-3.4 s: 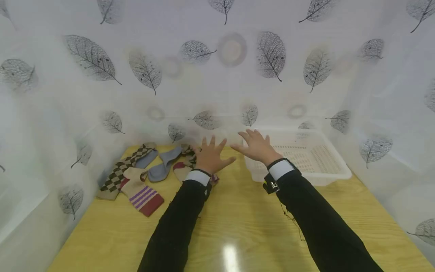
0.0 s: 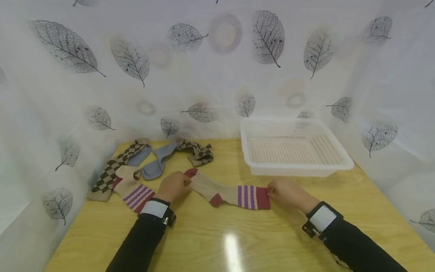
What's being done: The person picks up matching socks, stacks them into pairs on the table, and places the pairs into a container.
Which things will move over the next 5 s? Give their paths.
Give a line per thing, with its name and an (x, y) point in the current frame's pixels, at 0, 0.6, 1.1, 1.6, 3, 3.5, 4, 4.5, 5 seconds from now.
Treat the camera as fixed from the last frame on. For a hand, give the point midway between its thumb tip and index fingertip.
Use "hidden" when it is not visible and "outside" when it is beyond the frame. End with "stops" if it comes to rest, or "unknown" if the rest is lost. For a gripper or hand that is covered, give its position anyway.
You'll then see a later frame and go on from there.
beige sock with purple stripes: (130, 188) (130, 188) (130, 188) (130, 188) (130, 188) (138, 191) (150, 205) (150, 204) (153, 202)
left hand: (189, 185) (205, 189) (207, 202) (211, 194) (166, 171) (131, 175) (142, 193) unknown
right hand: (268, 195) (244, 202) (248, 192) (250, 193) (214, 186) (176, 199) (163, 218) (165, 224) (167, 204)

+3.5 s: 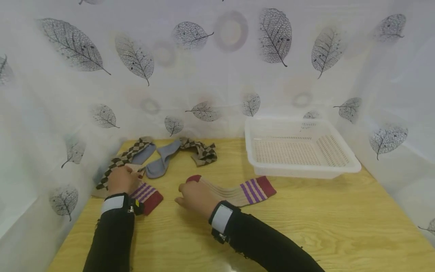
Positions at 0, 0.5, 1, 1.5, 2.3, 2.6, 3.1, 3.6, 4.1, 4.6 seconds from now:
beige sock with purple stripes: (141, 191) (152, 204) (152, 205) (155, 202) (170, 179) (187, 174) (212, 180) (224, 179) (230, 195) (230, 194)
left hand: (134, 173) (145, 192) unknown
right hand: (179, 199) (166, 217) (167, 223) (170, 204) (196, 169) (221, 153) (260, 156) (277, 175) (271, 188) (265, 183)

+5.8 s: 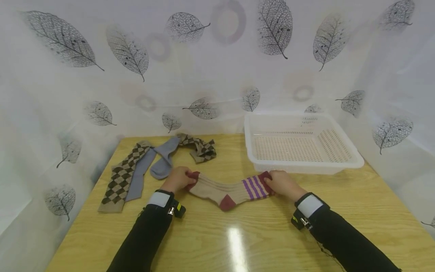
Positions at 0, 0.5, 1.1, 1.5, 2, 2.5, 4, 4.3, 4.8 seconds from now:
beige sock with purple stripes: (229, 192) (229, 192) (229, 192) (229, 191) (230, 191) (230, 191) (242, 187) (246, 178) (259, 160)
left hand: (193, 180) (195, 176) (213, 185) (209, 184) (189, 177) (190, 181) (200, 164) (197, 156) (208, 142)
right hand: (266, 182) (268, 184) (247, 190) (250, 188) (274, 188) (272, 189) (288, 184) (296, 183) (317, 158)

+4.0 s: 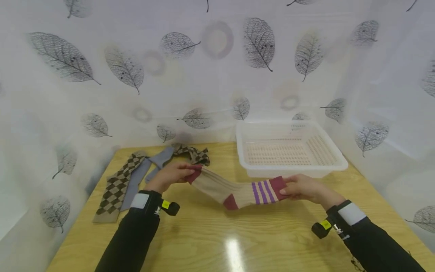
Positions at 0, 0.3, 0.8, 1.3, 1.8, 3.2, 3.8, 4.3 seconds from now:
beige sock with purple stripes: (235, 193) (238, 183) (250, 165) (271, 145) (290, 139) (283, 154) (287, 158) (285, 158)
left hand: (194, 171) (191, 164) (201, 150) (225, 129) (255, 121) (252, 141) (259, 149) (261, 144)
right hand: (279, 188) (286, 186) (303, 161) (321, 129) (328, 117) (315, 144) (312, 152) (313, 155)

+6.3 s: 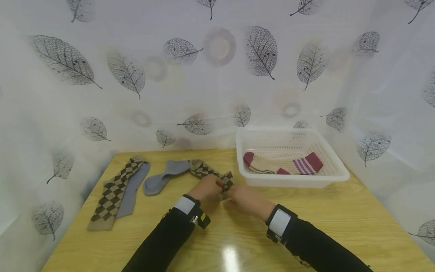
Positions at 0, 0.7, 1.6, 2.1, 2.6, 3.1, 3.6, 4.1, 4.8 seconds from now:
brown argyle sock: (212, 175) (209, 179) (226, 208) (224, 209) (225, 205) (228, 211) (226, 206) stops
right hand: (226, 201) (220, 197) (262, 212) (261, 214) (274, 200) (273, 203) (271, 199) (265, 197) (239, 218)

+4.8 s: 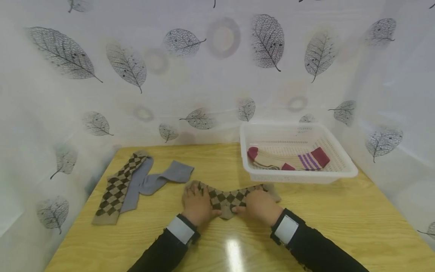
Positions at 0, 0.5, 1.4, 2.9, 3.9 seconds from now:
brown argyle sock: (118, 187) (118, 187) (121, 180) (203, 171) (242, 190)
left hand: (212, 199) (213, 204) (112, 192) (188, 158) (228, 177)
right hand: (243, 214) (244, 206) (280, 212) (240, 214) (240, 176)

